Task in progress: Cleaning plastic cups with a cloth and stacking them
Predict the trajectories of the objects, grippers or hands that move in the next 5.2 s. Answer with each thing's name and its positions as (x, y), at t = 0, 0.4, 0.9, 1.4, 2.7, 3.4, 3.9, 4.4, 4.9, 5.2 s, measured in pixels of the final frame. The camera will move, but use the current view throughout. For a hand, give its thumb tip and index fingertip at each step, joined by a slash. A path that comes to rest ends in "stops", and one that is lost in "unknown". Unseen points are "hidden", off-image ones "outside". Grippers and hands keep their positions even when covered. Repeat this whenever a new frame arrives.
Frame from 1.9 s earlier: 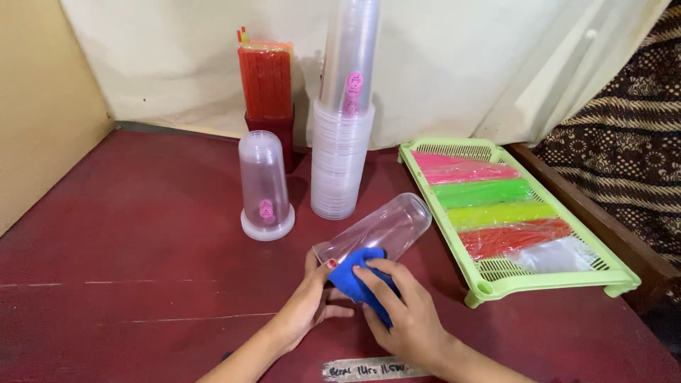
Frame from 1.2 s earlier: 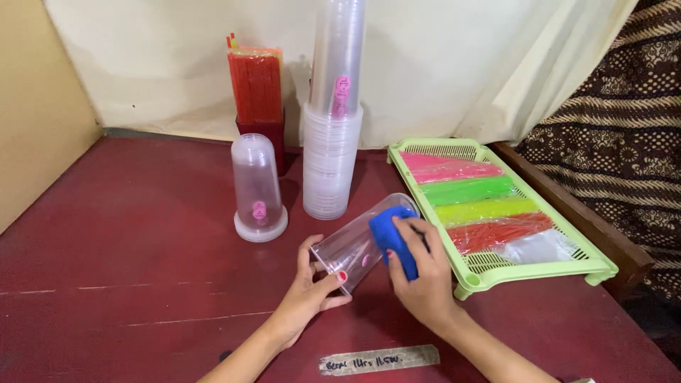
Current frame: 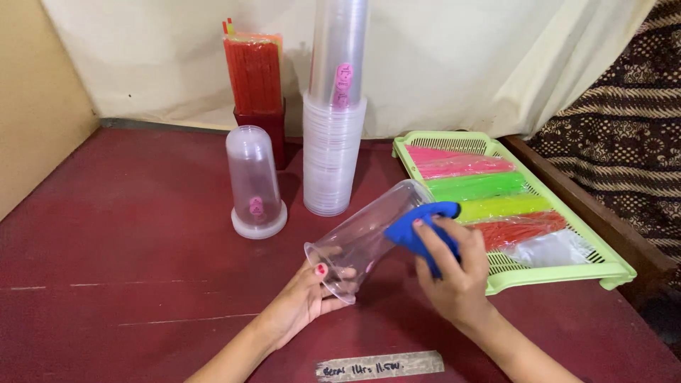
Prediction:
clear plastic cup with pink sticker: (369, 236) (361, 224) (369, 232) (339, 216) (348, 227) (375, 252) (384, 244) (378, 249) (382, 242) (377, 244)
blue cloth: (424, 231) (382, 262) (362, 298) (335, 326) (345, 343) (386, 260) (358, 307) (424, 233) (371, 283) (352, 308)
left hand: (325, 267)/(341, 252) (329, 264)/(334, 248) (322, 255)/(351, 261) (322, 256)/(326, 262) (324, 261)/(310, 243) (366, 296)/(335, 257) (334, 271)/(341, 261) (349, 284)/(344, 251) (326, 266)/(335, 251) (322, 261)/(350, 253)
right hand: (424, 247)/(418, 226) (382, 280)/(374, 256) (375, 322)/(362, 308) (353, 356)/(336, 328) (352, 367)/(346, 342) (391, 275)/(394, 242) (369, 333)/(364, 297) (425, 251)/(435, 220) (379, 304)/(376, 271) (365, 331)/(356, 304)

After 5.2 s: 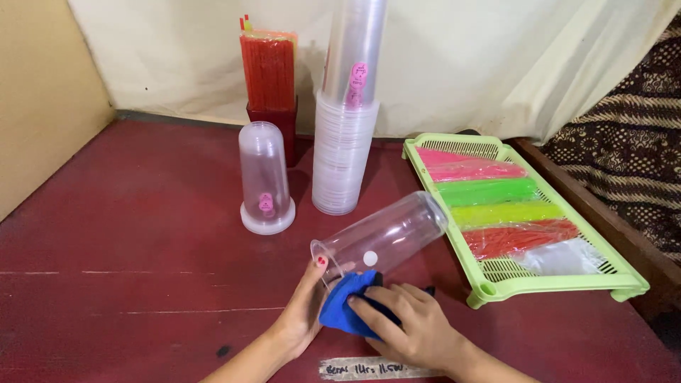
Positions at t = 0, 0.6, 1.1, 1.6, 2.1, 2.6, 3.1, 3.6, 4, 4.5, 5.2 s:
blue cloth: (352, 304) (445, 228) (368, 284) (380, 272) (430, 228) (368, 282) (422, 223) (444, 256) (417, 283) (410, 288) (410, 288)
left hand: (324, 256)/(352, 250) (363, 292)/(338, 235) (332, 259)/(331, 238) (340, 270)/(333, 232) (365, 302)/(332, 231) (360, 304)/(324, 229) (360, 308)/(351, 239) (363, 302)/(329, 236) (377, 319)/(348, 246) (379, 318)/(348, 237) (382, 324)/(352, 240)
right hand: (364, 327)/(357, 300) (437, 239)/(452, 209) (377, 303)/(371, 270) (390, 287)/(385, 259) (429, 244)/(437, 212) (377, 299)/(373, 266) (422, 235)/(428, 207) (439, 222)/(436, 213) (408, 248)/(397, 234) (396, 256)/(387, 239) (394, 258)/(384, 243)

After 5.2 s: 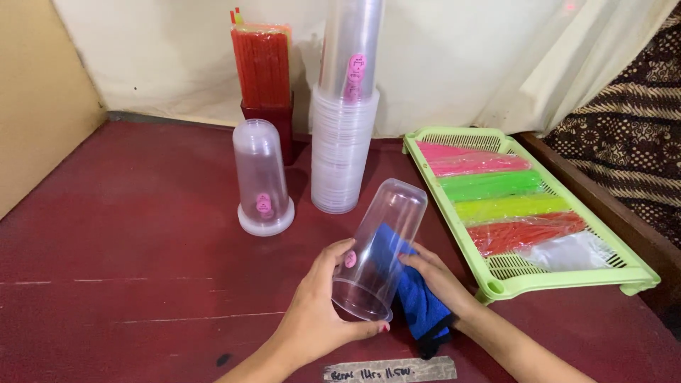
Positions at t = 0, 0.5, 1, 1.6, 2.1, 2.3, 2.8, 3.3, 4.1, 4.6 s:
clear plastic cup with pink sticker: (380, 250) (384, 248) (377, 244) (350, 244) (320, 232) (316, 229) (337, 240) (311, 228) (347, 264) (334, 272)
blue cloth: (414, 289) (413, 293) (412, 291) (416, 271) (368, 278) (360, 273) (346, 265) (337, 268) (326, 248) (314, 256)
left hand: (387, 329)/(353, 242) (388, 330)/(355, 244) (387, 325)/(349, 244) (373, 312)/(317, 228) (333, 269)/(316, 239) (324, 256)/(309, 231) (372, 296)/(320, 233) (335, 269)/(315, 239) (388, 328)/(342, 257) (316, 260)/(329, 252)
right hand: (397, 258)/(386, 243) (395, 262)/(385, 244) (395, 261)/(383, 244) (421, 255)/(427, 246) (374, 305)/(387, 286) (358, 311)/(368, 276) (375, 321)/(362, 264) (360, 333)/(363, 277) (361, 312)/(351, 282) (371, 309)/(345, 296)

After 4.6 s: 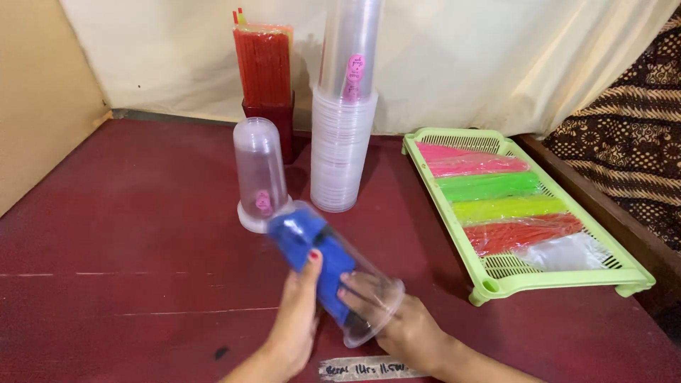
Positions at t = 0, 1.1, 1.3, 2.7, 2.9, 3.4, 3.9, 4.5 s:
clear plastic cup with pink sticker: (334, 271) (354, 285) (356, 287) (351, 286) (349, 290) (357, 298) stops
blue cloth: (314, 255) (330, 259) (332, 261) (325, 263) (321, 270) (324, 274) (321, 268) (326, 271)
left hand: (316, 259)/(329, 251) (346, 271)/(323, 236) (333, 262)/(329, 245) (289, 234)/(301, 232) (302, 235)/(297, 239) (308, 247)/(325, 237) (316, 248)/(332, 231) (299, 256)/(328, 238)
right hand: (371, 309)/(345, 295) (355, 307)/(350, 275) (357, 314)/(354, 275) (356, 307)/(336, 285) (347, 306)/(330, 289) (354, 316)/(336, 290) (345, 311)/(336, 294) (353, 311)/(340, 289)

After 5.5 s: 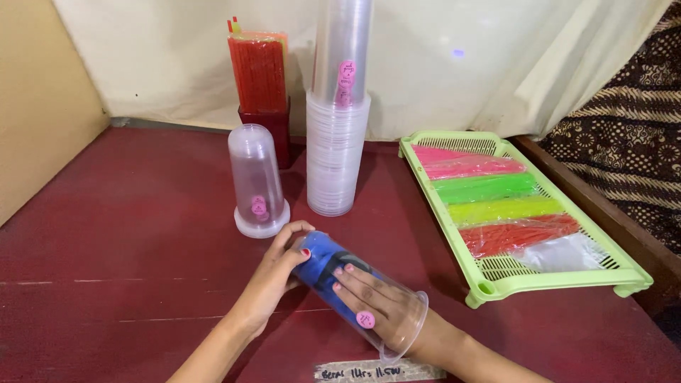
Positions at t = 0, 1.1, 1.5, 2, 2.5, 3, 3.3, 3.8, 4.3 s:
clear plastic cup with pink sticker: (359, 294) (362, 305) (359, 309) (362, 303) (361, 300) (359, 298) (365, 294) (370, 299) (365, 308)
blue cloth: (323, 270) (325, 278) (323, 286) (327, 274) (324, 272) (326, 274) (332, 273) (337, 276) (331, 288)
left hand: (307, 255)/(314, 233) (317, 252)/(330, 247) (302, 284)/(341, 238) (308, 242)/(307, 203) (301, 243)/(325, 212) (317, 248)/(324, 231) (319, 255)/(329, 223) (320, 270)/(340, 232) (313, 249)/(312, 226)
right hand: (358, 314)/(336, 289) (348, 328)/(331, 302) (347, 351)/(332, 313) (353, 320)/(335, 302) (358, 317)/(339, 294) (353, 318)/(335, 293) (354, 319)/(343, 289) (370, 326)/(351, 288) (355, 337)/(345, 298)

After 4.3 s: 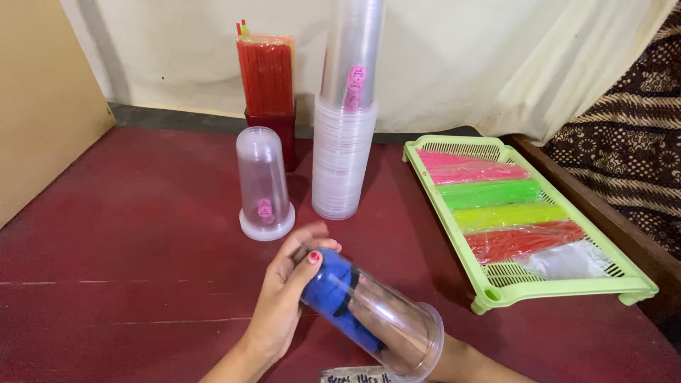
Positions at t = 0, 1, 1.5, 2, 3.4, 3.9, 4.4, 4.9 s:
blue cloth: (334, 292) (325, 310) (331, 283) (339, 281) (339, 311) (337, 289) (346, 304) (342, 299)
left hand: (318, 252)/(316, 229) (321, 265)/(351, 260) (318, 246)/(326, 271) (327, 257)/(342, 248) (327, 270)/(345, 274) (329, 259)/(336, 255) (335, 271)/(351, 241) (328, 279)/(341, 233)
right hand: (359, 341)/(349, 302) (347, 374)/(343, 326) (355, 345)/(337, 316) (362, 334)/(350, 311) (362, 355)/(343, 302) (362, 354)/(342, 312) (379, 351)/(361, 303) (355, 372)/(344, 322)

